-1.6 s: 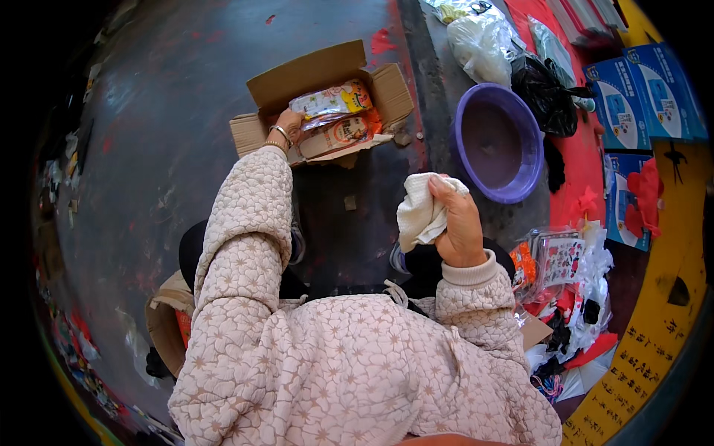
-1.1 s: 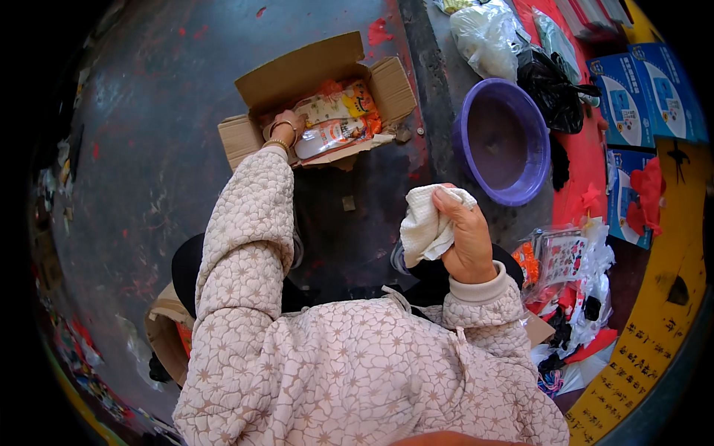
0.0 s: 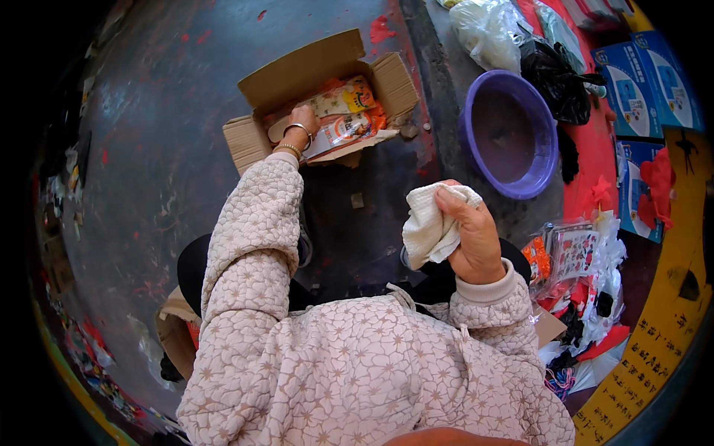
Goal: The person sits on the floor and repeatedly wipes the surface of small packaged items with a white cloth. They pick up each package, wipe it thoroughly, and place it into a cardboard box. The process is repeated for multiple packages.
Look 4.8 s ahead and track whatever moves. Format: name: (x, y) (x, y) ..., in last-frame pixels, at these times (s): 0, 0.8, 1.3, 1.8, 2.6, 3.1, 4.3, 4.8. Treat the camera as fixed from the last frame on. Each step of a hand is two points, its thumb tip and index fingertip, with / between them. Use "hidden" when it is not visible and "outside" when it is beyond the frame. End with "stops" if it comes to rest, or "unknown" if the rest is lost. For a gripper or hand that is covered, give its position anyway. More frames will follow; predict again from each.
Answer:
white cloth: (432, 224) (441, 221) (446, 217) (434, 218) (502, 184) (494, 303) hidden hidden
left hand: (318, 115)/(311, 115) (340, 117)/(334, 94) (334, 113)/(359, 96) (346, 106)/(361, 93) (372, 141)/(391, 150) (329, 101)/(356, 115) (307, 120)/(320, 128) (273, 143)/(288, 151)
right hand: (445, 189)/(439, 186) (453, 191)/(446, 190) (455, 189)/(446, 189) (439, 188)/(432, 191) (555, 191)/(532, 155) (522, 297)/(513, 289) (497, 257)/(512, 271) (509, 272)/(510, 277)

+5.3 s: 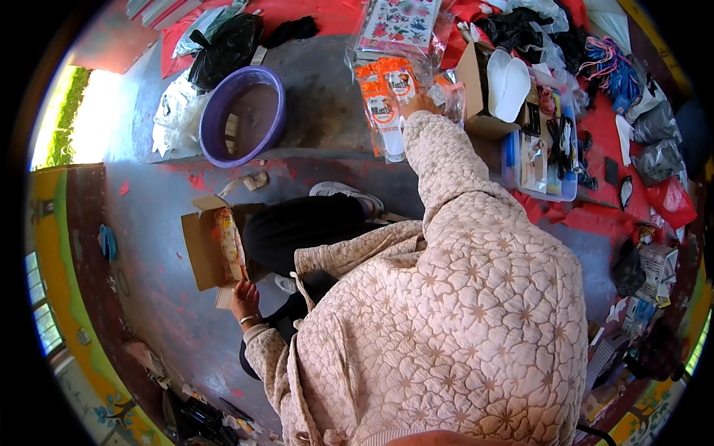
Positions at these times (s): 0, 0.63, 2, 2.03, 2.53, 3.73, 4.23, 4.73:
white cloth: hidden hidden (413, 109) (412, 108) hidden (247, 248) (216, 224) (187, 285)
orange and clear insole packet: (402, 87) (407, 93) (413, 63) (408, 79) (413, 107) (185, 257) (189, 296) (175, 285)
left hand: (232, 287)/(241, 279) (231, 282)/(237, 275) (225, 266)/(226, 258) (225, 266)/(226, 257) (230, 264)/(230, 257) (186, 284)/(197, 252) (181, 295)/(180, 266) (179, 296)/(180, 270)
right hand: (403, 107)/(416, 97) (402, 109)/(424, 100) (412, 94)/(418, 83) (405, 102)/(414, 88) (401, 142)/(423, 122) (217, 244)/(217, 237) (179, 198)/(184, 215) (204, 301)/(187, 295)

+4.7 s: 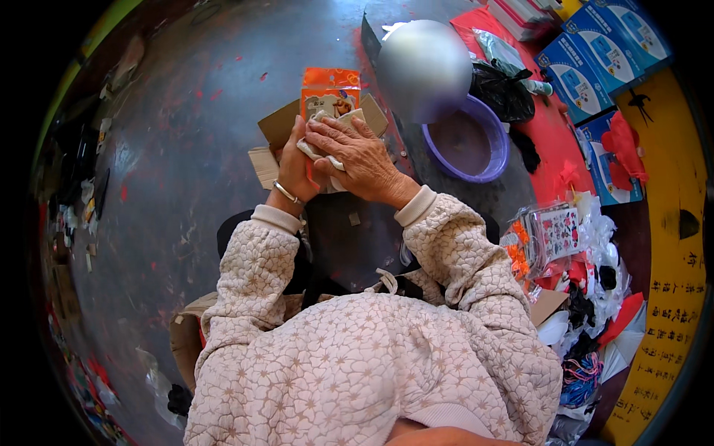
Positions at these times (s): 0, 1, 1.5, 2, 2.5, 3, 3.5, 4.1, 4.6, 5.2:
white cloth: (332, 134) (363, 175) (346, 133) (409, 112) (420, 123) (372, 175) (428, 105) (397, 139) (382, 131) (309, 188)
orange and clear insole packet: (331, 117) (307, 139) (338, 155) (344, 168) (318, 139) (315, 131) (314, 129) (304, 122) (349, 100) (318, 134)
left hand: (300, 117)/(334, 114) (289, 126)/(317, 119) (335, 166)/(353, 147) (338, 177)/(358, 160) (294, 129)/(319, 120) (283, 121)/(309, 110) (300, 130)/(320, 125) (281, 128)/(305, 119) (284, 123)/(304, 120) (281, 128)/(324, 122)
right hand: (318, 164)/(311, 134) (374, 153)/(352, 162) (359, 136)/(351, 122) (416, 96)/(410, 92) (433, 102)/(424, 103) (357, 149)/(352, 147) (428, 100)/(429, 97) (403, 120)/(396, 122) (378, 121)/(376, 108) (319, 193)/(307, 183)

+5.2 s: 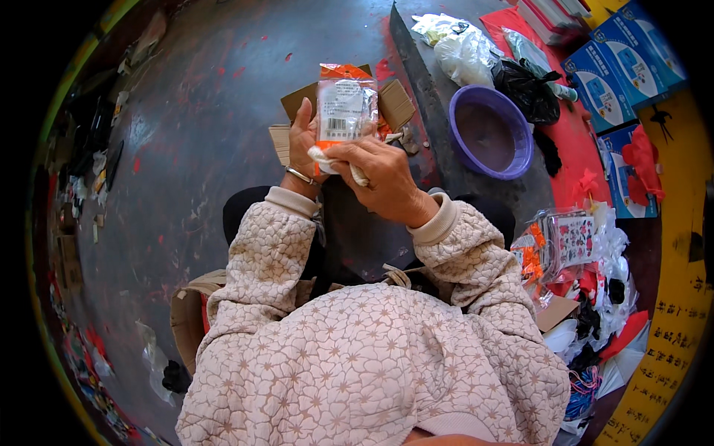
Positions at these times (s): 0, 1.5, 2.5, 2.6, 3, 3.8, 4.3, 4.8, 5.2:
white cloth: (332, 163) (449, 129) (465, 138) (463, 138) (457, 140) (455, 141) (447, 128) (527, 216) (475, 290)
orange and clear insole packet: (346, 109) (312, 92) (339, 141) (341, 138) (342, 124) (338, 128) (350, 132) stops
left hand: (306, 101)/(351, 99) (304, 83)/(309, 72) (317, 154)/(306, 144) (323, 163)/(310, 149) (312, 133)/(312, 131) (316, 155)/(337, 144) (306, 136)/(306, 133) (353, 183)/(362, 177) (356, 181)/(361, 175)
right hand: (343, 169)/(331, 158) (464, 109)/(454, 106) (481, 121)/(472, 118) (479, 122)/(470, 119) (474, 123)/(464, 122) (472, 123)/(463, 122) (456, 116)/(445, 114) (546, 194)/(536, 201) (489, 274)/(488, 281)

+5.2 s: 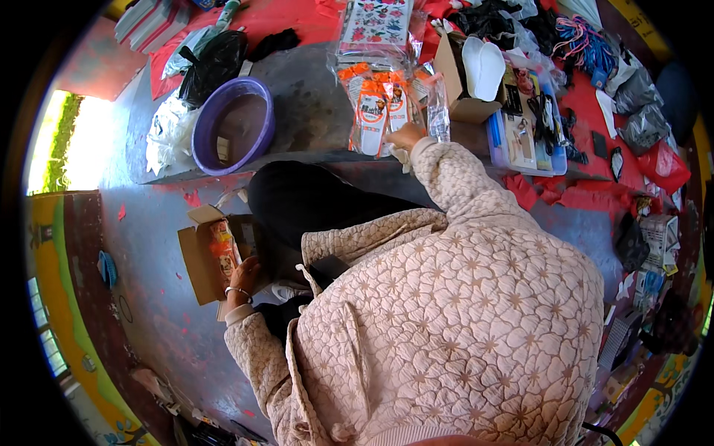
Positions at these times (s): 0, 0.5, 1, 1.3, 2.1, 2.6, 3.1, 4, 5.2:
white cloth: (403, 156) (419, 139) (436, 120) (361, 87) (209, 267) (218, 267) (215, 285) (152, 266) (175, 287)
orange and clear insole packet: (371, 116) (352, 108) (384, 118) (231, 116) (162, 334) (169, 309) (159, 336) (162, 322) (173, 308)
left hand: (258, 265)/(256, 257) (259, 267)/(258, 259) (256, 261)/(254, 252) (226, 245)/(222, 236) (173, 292)/(169, 275) (166, 309)/(160, 290) (169, 308)/(165, 289) (180, 292)/(166, 273) (177, 299)/(174, 279)
right hand: (386, 138)/(399, 137) (368, 128)/(387, 121) (415, 114)/(418, 112) (326, 76)/(318, 73) (188, 279)/(193, 280) (198, 281)/(207, 281) (206, 297)/(209, 293) (147, 265)/(140, 260) (195, 298)/(188, 303)

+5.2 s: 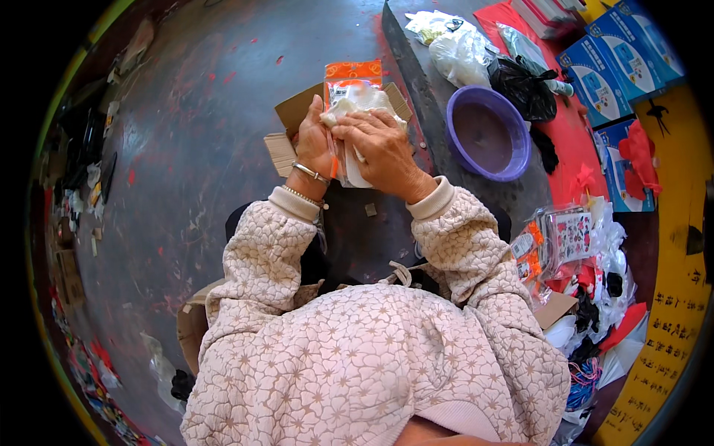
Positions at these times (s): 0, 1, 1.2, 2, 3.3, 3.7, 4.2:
white cloth: (359, 108) (365, 114) (422, 106) (428, 135) (388, 98) (419, 109) (367, 116)
orange and clear insole packet: (354, 120) (357, 125) (365, 136) (397, 105) (384, 173) (367, 156) (372, 152)
left hand: (318, 97)/(353, 96) (344, 114)/(369, 114) (355, 115)/(387, 117) (316, 97)/(337, 100) (371, 122)/(391, 120) (347, 109)/(367, 109) (347, 118)/(368, 100)
right hand: (348, 141)/(337, 129) (382, 130)/(372, 110) (431, 93)/(430, 84) (441, 95)/(433, 93) (406, 105)/(400, 83) (442, 87)/(426, 77) (346, 156)/(347, 107)

